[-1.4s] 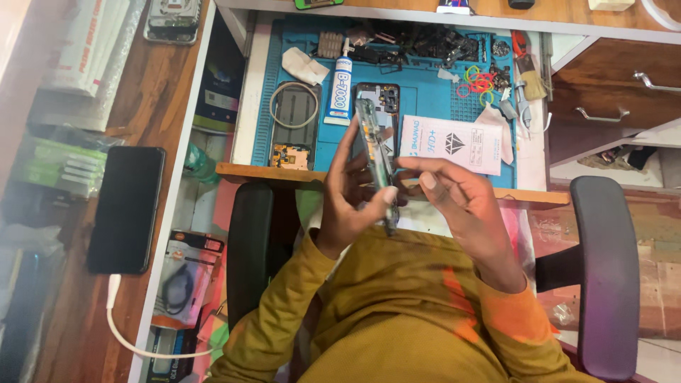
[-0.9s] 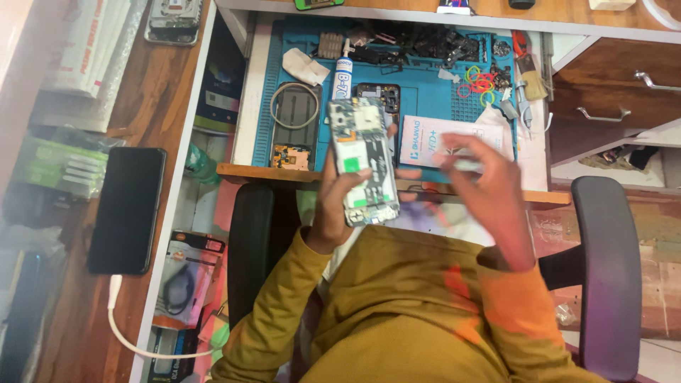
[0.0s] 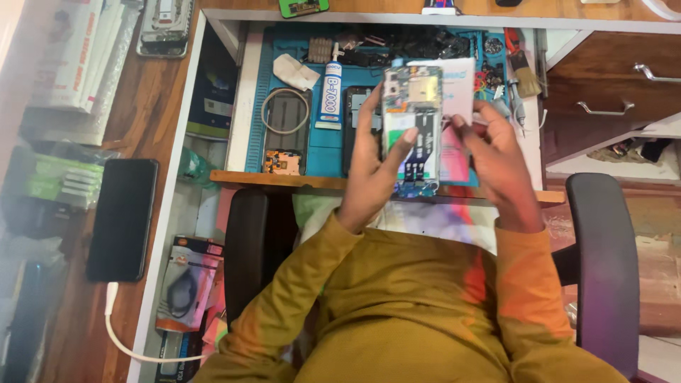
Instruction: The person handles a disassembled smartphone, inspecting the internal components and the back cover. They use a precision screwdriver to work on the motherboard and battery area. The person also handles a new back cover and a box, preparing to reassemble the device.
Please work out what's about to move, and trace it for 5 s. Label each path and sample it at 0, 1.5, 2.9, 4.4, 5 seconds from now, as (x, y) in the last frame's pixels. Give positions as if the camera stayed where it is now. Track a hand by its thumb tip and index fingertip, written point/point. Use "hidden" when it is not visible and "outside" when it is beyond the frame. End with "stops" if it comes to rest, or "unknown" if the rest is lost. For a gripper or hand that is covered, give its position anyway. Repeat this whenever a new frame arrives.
white screen protector packet: (452, 112) (440, 123) (413, 131) stops
black phone midframe: (359, 119) (359, 119) (349, 134) (345, 130) (345, 129)
left hand: (414, 129)/(388, 85) (342, 124)/(337, 113) (342, 138)/(334, 116) stops
right hand: (454, 121)/(451, 107) (433, 133)/(444, 113) (374, 136)/(386, 125) (371, 136)/(375, 125) (351, 156)/(373, 133)

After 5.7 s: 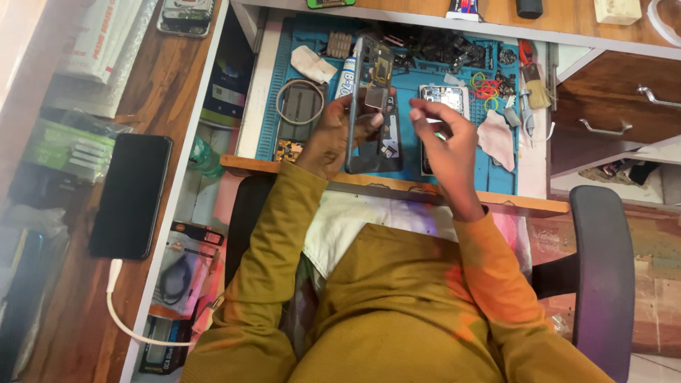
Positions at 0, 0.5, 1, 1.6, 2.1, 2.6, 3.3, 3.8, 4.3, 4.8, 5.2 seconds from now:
opened smartphone body with exposed circuit board: (442, 119) (442, 119) (442, 119) (442, 119) (445, 129) (448, 123) (463, 125) (490, 122) (501, 129) (486, 133) (476, 131)
white screen protector packet: (466, 109) (466, 109) (466, 109) (466, 109) (471, 111) (475, 106) (516, 104) (530, 76) (551, 101) (513, 112) (500, 104)
black phone midframe: (372, 106) (404, 117) (445, 123) (443, 126) (444, 126) (450, 120) (454, 119) (478, 117) (480, 129) (478, 131) (472, 128)
left hand: (381, 121)/(382, 97) (410, 126)/(408, 97) (415, 134)/(421, 124) (420, 146)/(424, 133) (422, 170)/(428, 145) (429, 173)/(428, 142) (427, 106)/(437, 98) (455, 108)/(455, 94) (470, 112)/(477, 96) (467, 115)/(470, 109) (452, 112)/(457, 102)
right hand: (413, 112)/(412, 103) (381, 159)/(427, 94) (429, 140)/(481, 98) (420, 150)/(472, 118) (463, 119)/(473, 119) (467, 118)/(471, 106) (471, 125)/(470, 104) (527, 105)/(516, 76) (521, 115)/(505, 107) (515, 111)/(507, 106) (510, 110)/(497, 109)

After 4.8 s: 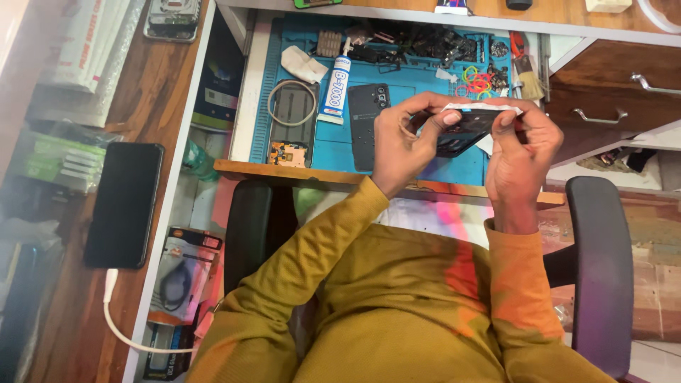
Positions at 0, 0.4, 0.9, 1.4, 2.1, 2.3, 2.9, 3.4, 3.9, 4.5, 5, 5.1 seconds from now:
opened smartphone body with exposed circuit board: (466, 129) (459, 126) (455, 122) (453, 117) (452, 113) (450, 111) (439, 107) (424, 94) (419, 92) (431, 98) (448, 112) (446, 111)
white screen protector packet: (479, 106) (475, 98) (472, 79) (469, 65) (458, 58) (451, 55) (435, 46) (448, 77) (445, 69) (467, 72) (487, 82) (489, 80)
black phone midframe: (466, 128) (460, 124) (457, 117) (455, 111) (454, 109) (453, 107) (439, 104) (423, 91) (418, 88) (430, 95) (447, 108) (446, 107)
left hand: (454, 111)/(457, 106) (440, 110)/(445, 100) (436, 103)/(439, 87) (433, 108)/(437, 86) (427, 113)/(434, 99) (425, 113)/(428, 95) (421, 118)/(414, 90) (407, 107)/(401, 86) (404, 106)/(401, 85) (413, 111)/(413, 83) (426, 124)/(425, 95) (421, 126)/(420, 106)
right hand: (502, 106)/(494, 101) (497, 105)/(485, 105) (489, 103)/(476, 93) (482, 111)/(463, 99) (466, 120)/(457, 114) (467, 112)/(455, 111) (467, 126)/(451, 123) (459, 133)/(448, 118) (462, 131)/(451, 119) (461, 124)/(462, 130) (475, 114)/(468, 118) (474, 110)/(468, 123)

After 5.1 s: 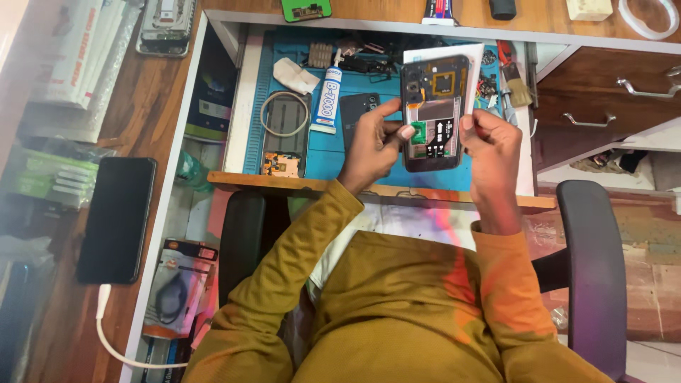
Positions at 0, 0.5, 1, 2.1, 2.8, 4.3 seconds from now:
opened smartphone body with exposed circuit board: (433, 116) (418, 107) (392, 130) (395, 126) (405, 126) (449, 139)
white screen protector packet: (472, 85) (448, 91) (383, 138) (394, 135) (405, 138) (452, 155)
black phone midframe: (433, 112) (417, 104) (394, 125) (395, 123) (405, 124) (449, 137)
left hand: (410, 131)/(409, 111) (397, 115)/(396, 96) (390, 142)/(414, 96) (402, 139)/(395, 123) (412, 136)/(402, 125) (423, 147)/(432, 126)
right hand: (460, 115)/(455, 127) (468, 122)/(451, 111) (452, 147)/(440, 149) (463, 134)/(472, 120) (467, 128)/(472, 115) (473, 130)/(479, 114)

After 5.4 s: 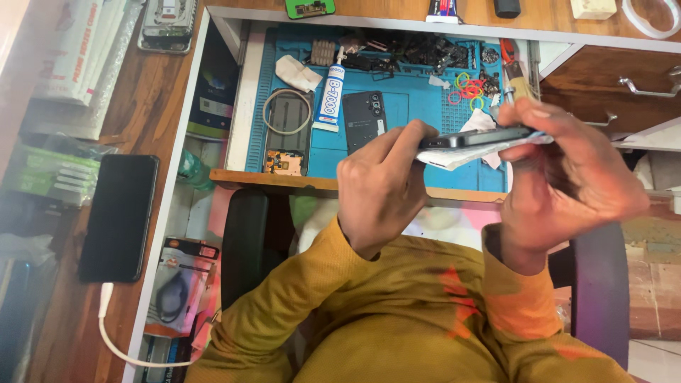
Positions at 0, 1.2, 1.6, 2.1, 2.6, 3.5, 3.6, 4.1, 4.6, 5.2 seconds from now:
opened smartphone body with exposed circuit board: (479, 139) (527, 160) (495, 158) (535, 154) (545, 161) (532, 129) (533, 129) (502, 137) (510, 128) (537, 134)
white screen protector packet: (479, 152) (537, 173) (501, 171) (536, 171) (545, 177) (533, 172) (534, 172) (518, 148) (529, 137) (544, 156)
black phone midframe: (479, 137) (527, 157) (495, 155) (535, 150) (545, 157) (532, 126) (533, 126) (502, 134) (508, 125) (537, 131)
left hand: (412, 157)/(428, 135) (464, 174)/(452, 141) (452, 159)/(475, 132) (455, 165)/(403, 102) (465, 201)/(458, 152) (472, 186)/(450, 143) (470, 187)/(449, 144) (477, 186)/(440, 129) (477, 186)/(455, 121) (459, 178)/(445, 106)
right hand: (529, 135)/(539, 111) (550, 153)/(599, 129) (529, 147)/(559, 138) (556, 145)/(612, 124) (573, 147)/(671, 98) (619, 166)/(639, 150) (620, 162)/(642, 153) (500, 177)/(485, 129) (537, 165)/(506, 136) (533, 180)/(513, 156)

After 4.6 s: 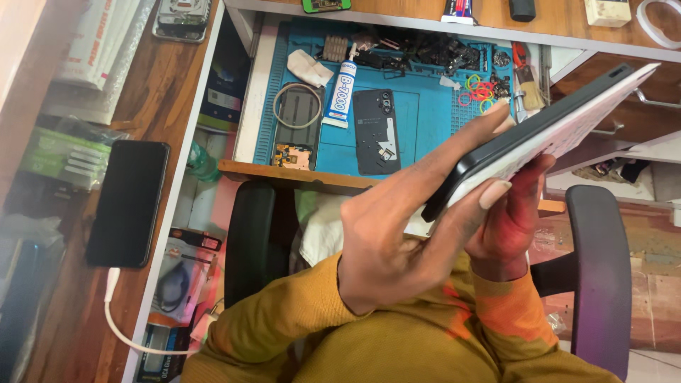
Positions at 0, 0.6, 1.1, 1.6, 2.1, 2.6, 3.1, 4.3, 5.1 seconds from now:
opened smartphone body with exposed circuit board: (529, 132) (557, 138) (504, 164) (498, 166) (479, 208) (472, 173) (561, 159) (584, 204) (484, 141)
white screen protector packet: (548, 141) (562, 161) (528, 158) (536, 159) (525, 151) (546, 144) (545, 132) (570, 148) (503, 90)
black phone midframe: (527, 129) (557, 135) (497, 164) (491, 166) (477, 210) (470, 175) (561, 161) (584, 206) (490, 137)
left hand: (497, 188)/(479, 122) (479, 180)/(471, 106) (492, 201)/(504, 132) (496, 212)/(514, 148) (478, 237)/(515, 192) (478, 223)/(514, 201) (441, 165)/(466, 143) (500, 259)/(496, 180) (406, 137)/(414, 144)
right hand: (551, 171)/(520, 140) (546, 186)/(527, 161) (472, 211)/(536, 153) (476, 205)/(545, 157) (481, 197)/(535, 142) (574, 154)/(547, 114) (569, 172)/(562, 133) (505, 195)/(657, 160) (556, 136)/(587, 90)

